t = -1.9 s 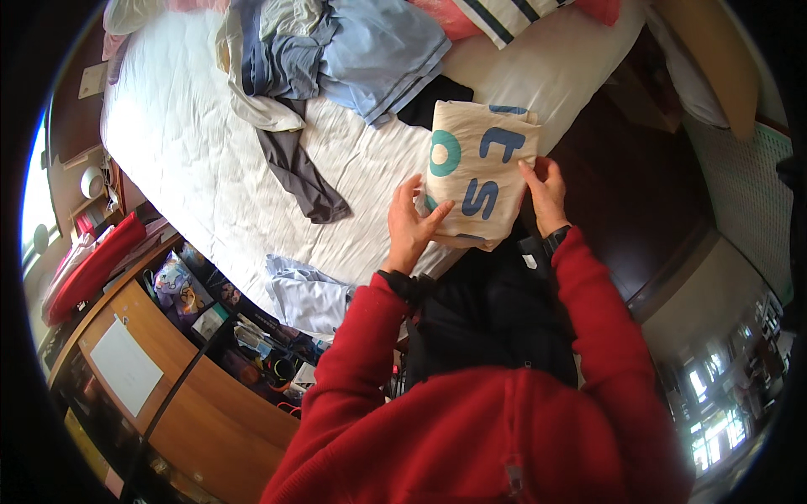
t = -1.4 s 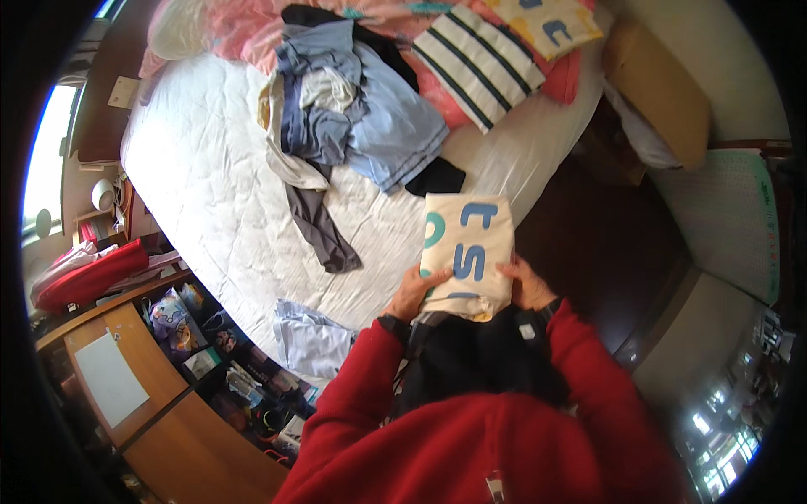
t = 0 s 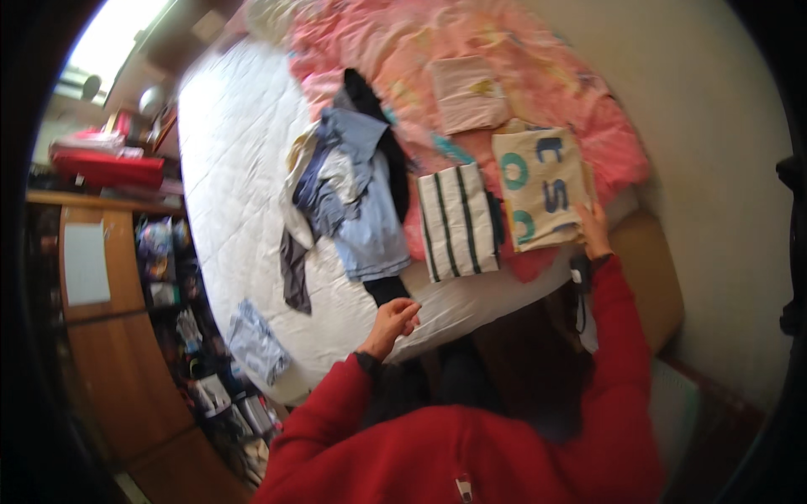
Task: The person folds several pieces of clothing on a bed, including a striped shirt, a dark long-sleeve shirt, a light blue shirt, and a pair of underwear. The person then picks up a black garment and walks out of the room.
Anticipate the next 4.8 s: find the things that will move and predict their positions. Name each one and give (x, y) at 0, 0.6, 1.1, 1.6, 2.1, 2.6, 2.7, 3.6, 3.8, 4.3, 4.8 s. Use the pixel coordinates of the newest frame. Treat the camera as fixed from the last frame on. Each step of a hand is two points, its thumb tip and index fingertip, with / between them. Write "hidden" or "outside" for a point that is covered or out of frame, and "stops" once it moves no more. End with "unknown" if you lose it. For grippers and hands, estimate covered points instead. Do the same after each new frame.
cream cloth with blue and teal letters: (540, 186) (510, 179) (510, 179) (510, 179) (510, 179) (510, 179) (510, 179) (510, 179) (510, 179) (510, 179) hidden
white cloth with dark stripes: (458, 220) (456, 222) (452, 222) (572, 173) (547, 186) (538, 195) stops
blue boxer briefs with dark waistband: (335, 176) (335, 176) (335, 176) (335, 176) (335, 176) (335, 176) (335, 176) (293, 236) (284, 271) (244, 336) (277, 358)
left hand: (416, 304)/(420, 308) (440, 233)/(441, 237) (432, 240)/(440, 222) (552, 201)/(556, 180) (550, 224)/(542, 201) (366, 204)/(368, 203) (323, 200)/(319, 197) (271, 283)/(267, 288) (271, 321)/(267, 318) (226, 359)/(230, 344) (215, 399)/(221, 395)
right hand: (578, 202)/(578, 198) (581, 244)/(595, 233) (527, 254)/(497, 252) (628, 203)/(617, 183) (593, 208)/(602, 194) (565, 223)/(569, 202) (566, 236)/(570, 219) (312, 266)/(299, 254) (285, 311)/(270, 302) (275, 328)/(268, 311) (308, 329)/(303, 313)

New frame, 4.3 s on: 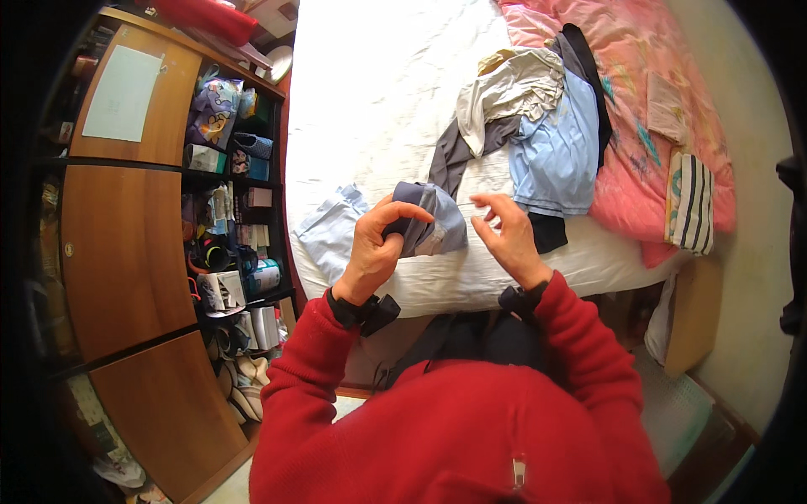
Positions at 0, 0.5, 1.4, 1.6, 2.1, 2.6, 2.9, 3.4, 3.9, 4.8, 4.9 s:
blue boxer briefs with dark waistband: (429, 220) (433, 280) (446, 249) (460, 225) (470, 250) (548, 251) (597, 212) (613, 181) (605, 201) (589, 221) (587, 221)
left hand: (391, 245)/(426, 222) (398, 304)/(434, 299) (368, 270)/(402, 156) (315, 188)/(332, 178) (276, 151)/(346, 53) (337, 158)/(347, 174) (321, 42)/(336, 47) (407, 40)/(400, 39) (377, 52)/(378, 43) (395, 117)/(374, 103) (406, 118)/(387, 107)
right hand: (476, 223)/(475, 200) (469, 241)/(465, 222) (512, 230)/(474, 222) (574, 232)/(531, 204) (600, 318)/(613, 307) (685, 310)/(681, 309) (750, 282)/(757, 275) (757, 254)/(762, 250) (756, 293)/(754, 296) (739, 273)/(738, 270) (738, 268)/(737, 268)

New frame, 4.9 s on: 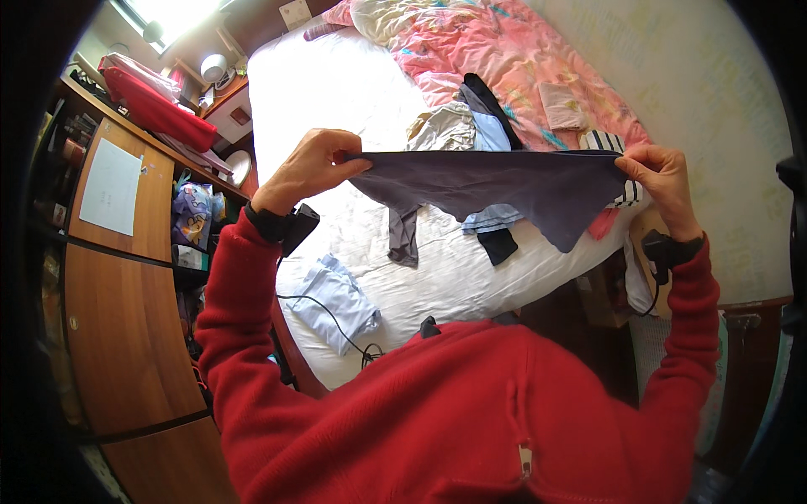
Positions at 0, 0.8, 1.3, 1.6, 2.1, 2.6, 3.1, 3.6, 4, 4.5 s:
blue boxer briefs with dark waistband: (485, 186) (480, 191) (479, 204) (454, 209) (450, 179) (436, 207) (436, 245) (455, 286) (452, 283) (461, 282)
left hand: (361, 167)/(348, 163) (447, 161)/(451, 170) (472, 188)/(467, 181) (414, 186)/(419, 180) (399, 173)/(392, 169) (387, 187)/(387, 178) (416, 289)/(421, 281) (444, 333)/(447, 328) (470, 308)/(472, 298) (468, 310)/(471, 300)
right hand: (620, 163)/(622, 165) (551, 164)/(535, 164) (514, 192)/(503, 173) (512, 195)/(513, 181) (509, 160)/(507, 147) (476, 169)/(467, 157) (487, 261)/(477, 257) (499, 302)/(493, 302) (467, 243)/(456, 234) (478, 238)/(479, 243)

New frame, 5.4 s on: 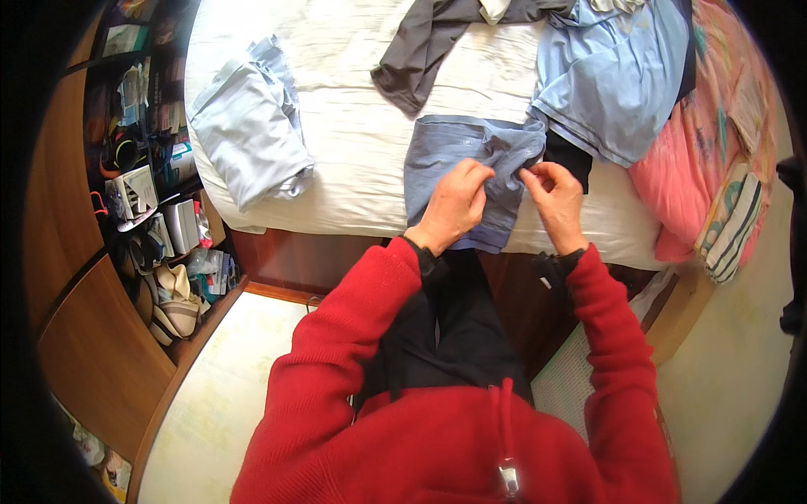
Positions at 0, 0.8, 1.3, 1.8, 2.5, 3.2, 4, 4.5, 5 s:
blue boxer briefs with dark waistband: (472, 174) (478, 183) (476, 186) (473, 184) (472, 179) (481, 155) (470, 169) (323, 176) (244, 134)
left hand: (479, 187)/(488, 176) (497, 158)/(502, 133) (492, 153)/(488, 130) (451, 140)/(447, 122) (407, 182)/(417, 168) (416, 159)/(410, 177) (468, 196)/(478, 199) (321, 204)/(327, 172) (237, 174)/(216, 154)
right hand: (525, 172)/(532, 173) (532, 175)/(550, 157) (546, 164)/(542, 159) (532, 165)/(520, 139) (529, 214)/(516, 194) (522, 181)/(526, 188) (526, 186)/(531, 209) (488, 262)/(481, 266) (627, 141)/(630, 138)

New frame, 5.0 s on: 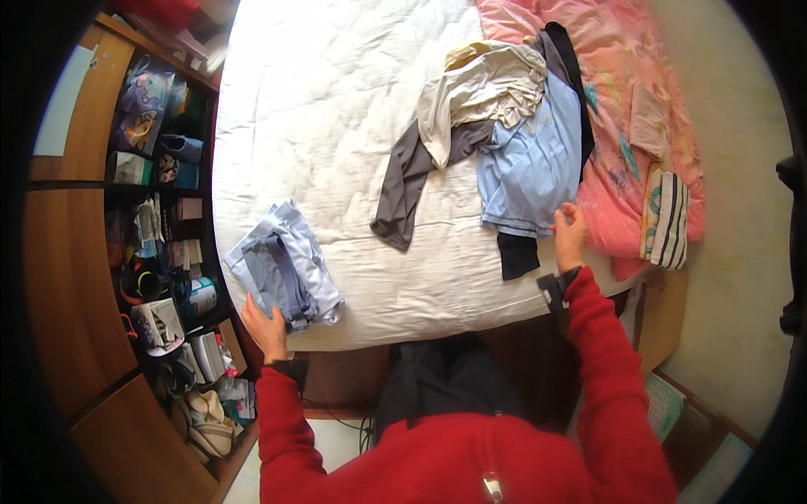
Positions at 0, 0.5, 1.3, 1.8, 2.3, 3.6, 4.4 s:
light beige underwear: (482, 91) (482, 91) (473, 180) (449, 226) (450, 238) (547, 379) (568, 370)
left hand: (275, 309)/(253, 293) (322, 298)/(301, 273) (418, 241)/(417, 231) (407, 219)/(395, 213) (417, 274)/(428, 264) (510, 366)/(543, 309) outside/(350, 496)
right hand: (556, 212)/(559, 208) (515, 123)/(514, 115) (475, 264)/(473, 249) (483, 248)/(486, 233) (464, 236)/(460, 230) (596, 485)/(567, 461) (724, 386)/(728, 369)

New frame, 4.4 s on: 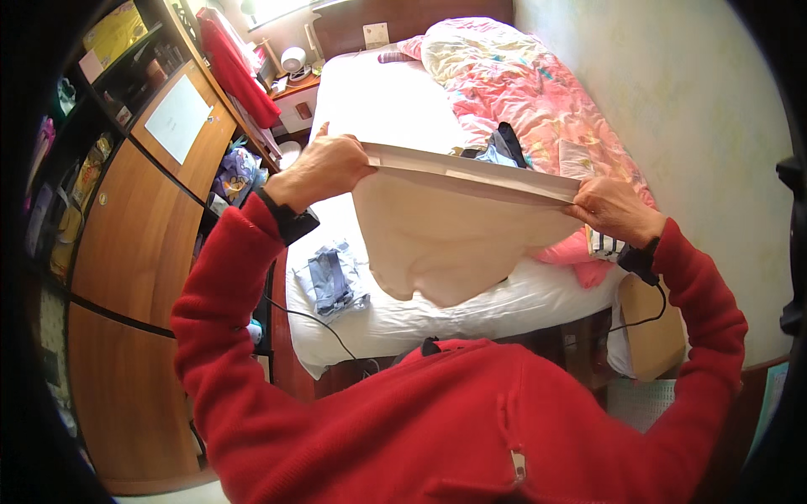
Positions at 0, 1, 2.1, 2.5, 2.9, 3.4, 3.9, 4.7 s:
light beige underwear: (456, 224) (482, 200) (474, 196) (472, 190) (475, 201) (483, 210) (470, 205) (475, 225)
left hand: (372, 170)/(360, 171) (385, 144)/(371, 143) (371, 139)/(376, 141) (365, 130)/(364, 138) (394, 144)/(388, 154) (402, 172)/(398, 175) (395, 149)/(403, 153) (419, 174)/(421, 180)
right hand: (569, 202)/(590, 208) (599, 171)/(598, 168) (598, 188)/(596, 190) (602, 175)/(606, 181) (578, 183)/(579, 182) (587, 197)/(586, 194) (582, 202)/(580, 203) (573, 217)/(571, 218)

